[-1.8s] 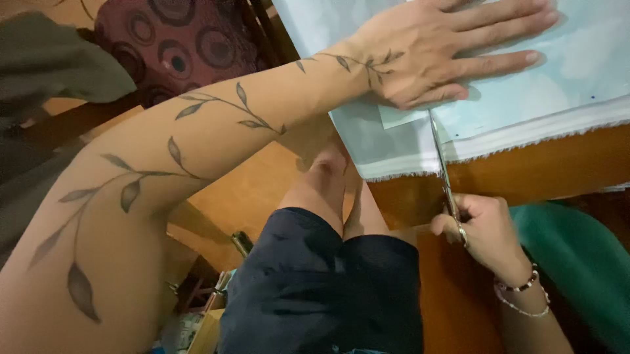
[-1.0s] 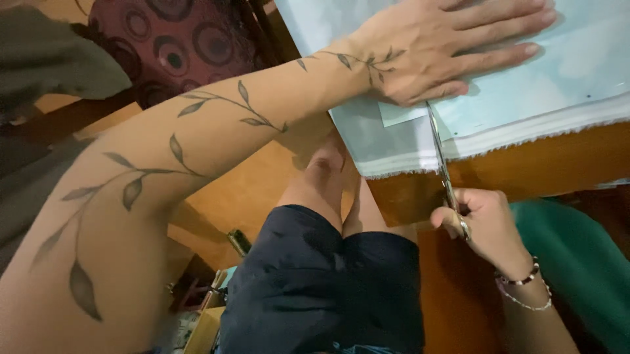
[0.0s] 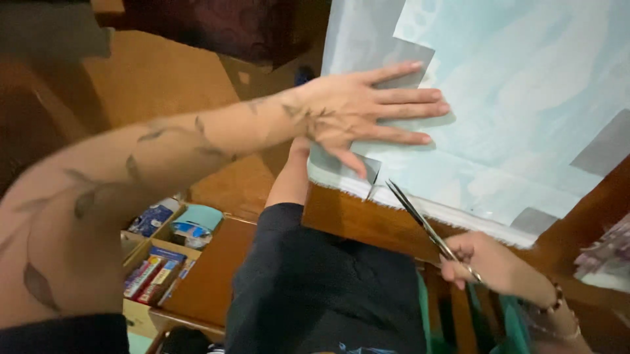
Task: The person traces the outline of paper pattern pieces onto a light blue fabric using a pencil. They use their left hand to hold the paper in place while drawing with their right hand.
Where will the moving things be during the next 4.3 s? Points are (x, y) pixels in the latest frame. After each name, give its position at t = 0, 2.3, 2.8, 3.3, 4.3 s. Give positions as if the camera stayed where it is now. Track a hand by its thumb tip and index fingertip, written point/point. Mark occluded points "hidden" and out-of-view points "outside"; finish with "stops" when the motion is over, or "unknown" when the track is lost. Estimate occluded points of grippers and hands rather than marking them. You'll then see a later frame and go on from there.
silver metal scissors: (434, 234) (570, 98) stops
left hand: (366, 189)/(439, 142) (382, 229)/(388, 219) (404, 222)/(405, 210) (401, 232)/(402, 222) (389, 175)/(398, 173)

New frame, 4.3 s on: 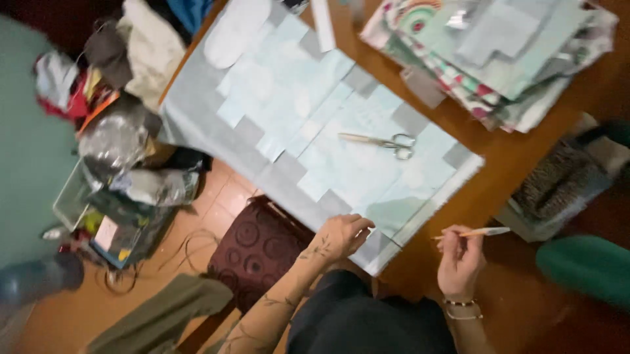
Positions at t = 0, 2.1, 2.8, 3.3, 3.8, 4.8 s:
orange pencil with dark tip: (474, 233) hidden (347, 284) (365, 243) (366, 229) (363, 225)
left hand: (368, 231)/(372, 226) (344, 187)/(353, 191) (343, 190)/(349, 194) (313, 222)/(350, 216) (306, 220)/(344, 217) (303, 220)/(343, 219)

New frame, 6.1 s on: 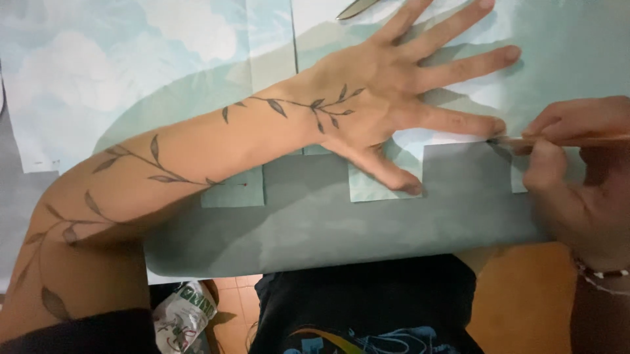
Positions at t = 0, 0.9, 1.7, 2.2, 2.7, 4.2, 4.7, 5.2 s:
orange pencil with dark tip: (563, 142) (510, 142) (520, 140) (559, 135) (582, 132) (574, 162) (582, 176) (588, 180)
left hand: (427, 204)/(509, 132) (426, 207)/(508, 132) (422, 196)/(502, 133) (412, 194)/(494, 133) (448, 266)/(535, 141) (447, 271)/(545, 180) (516, 205)/(548, 170) (512, 152)/(505, 140)
right hand: (538, 140)/(549, 130) (478, 145)/(490, 131) (507, 141)/(512, 131) (553, 140)/(557, 138) (571, 144)/(571, 121) (561, 163)/(562, 156) (613, 206)/(588, 175) (567, 184)/(570, 172)

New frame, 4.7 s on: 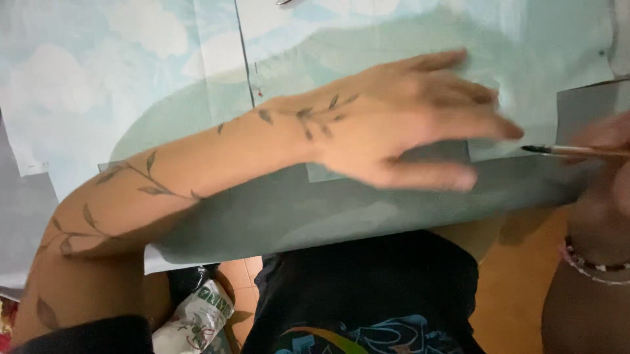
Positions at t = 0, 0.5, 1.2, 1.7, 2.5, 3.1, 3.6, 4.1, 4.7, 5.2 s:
orange pencil with dark tip: (579, 151) (565, 154) (554, 158) (565, 163) (599, 151) (621, 149) (627, 158) (628, 157) outside outside
left hand: (472, 183)/(505, 145) (485, 131)/(474, 119) (483, 132)/(477, 125) (483, 134)/(501, 127) (479, 133)/(522, 135) (511, 122)/(500, 124) (505, 156)/(557, 139) (514, 154)/(558, 140) (504, 145)/(560, 141) (517, 130)/(575, 139)
right hand: (612, 181)/(587, 151) (542, 160)/(548, 147) (526, 162)/(531, 152) (530, 165)/(544, 156) (589, 152)/(591, 141) (626, 157)/(624, 142) (573, 158)/(568, 158) (575, 154)/(569, 166) (627, 143)/outside outside

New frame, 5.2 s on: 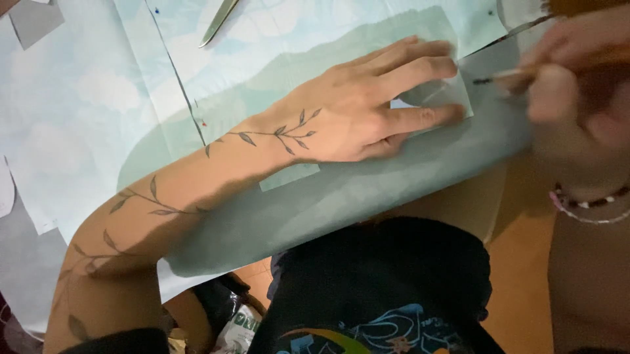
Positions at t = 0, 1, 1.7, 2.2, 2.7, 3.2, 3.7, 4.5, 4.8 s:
orange pencil with dark tip: (553, 71) (535, 65) (543, 91) (526, 102) (514, 109) (386, 86) (370, 89) (354, 98) (353, 107)
left hand: (417, 110)/(457, 108) (413, 121)/(455, 108) (409, 115)/(451, 109) (399, 126)/(430, 90) (302, 178)/(296, 140) (295, 176)/(282, 160) (303, 178)/(290, 153) (297, 175)/(289, 158) (303, 177)/(292, 164)
right hand: (546, 61)/(558, 61) (507, 66)/(508, 62) (512, 97)/(511, 89) unknown

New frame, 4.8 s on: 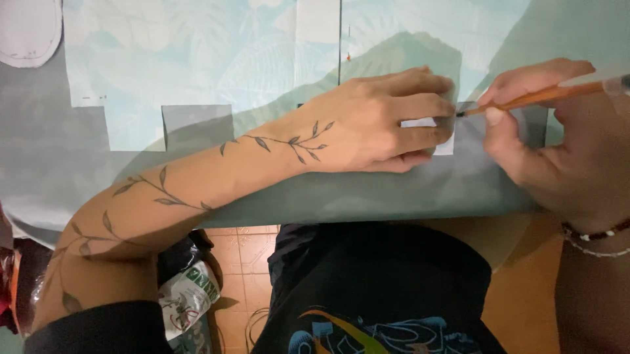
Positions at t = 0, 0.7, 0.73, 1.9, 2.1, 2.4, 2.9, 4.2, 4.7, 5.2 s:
orange pencil with dark tip: (546, 95) (542, 106) (542, 105) (530, 141) (528, 144) (516, 141) (513, 141) (488, 148) (481, 144) (476, 146)
left hand: (431, 149)/(440, 130) (420, 165)/(444, 135) (420, 162)/(435, 137) (393, 132)/(439, 148) (398, 132)/(432, 146) (387, 112)/(429, 143) (386, 113)/(427, 147) (412, 128)/(449, 131) (407, 138)/(452, 131) (413, 141)/(447, 128)
right hand: (492, 104)/(495, 98) (493, 112)/(502, 105) (493, 111)/(500, 105) (484, 152)/(488, 143) (483, 155)/(493, 146) (478, 154)/(493, 138) (483, 157)/(497, 140) (456, 160)/(468, 144) (450, 156)/(458, 146) (433, 153)/(437, 148)

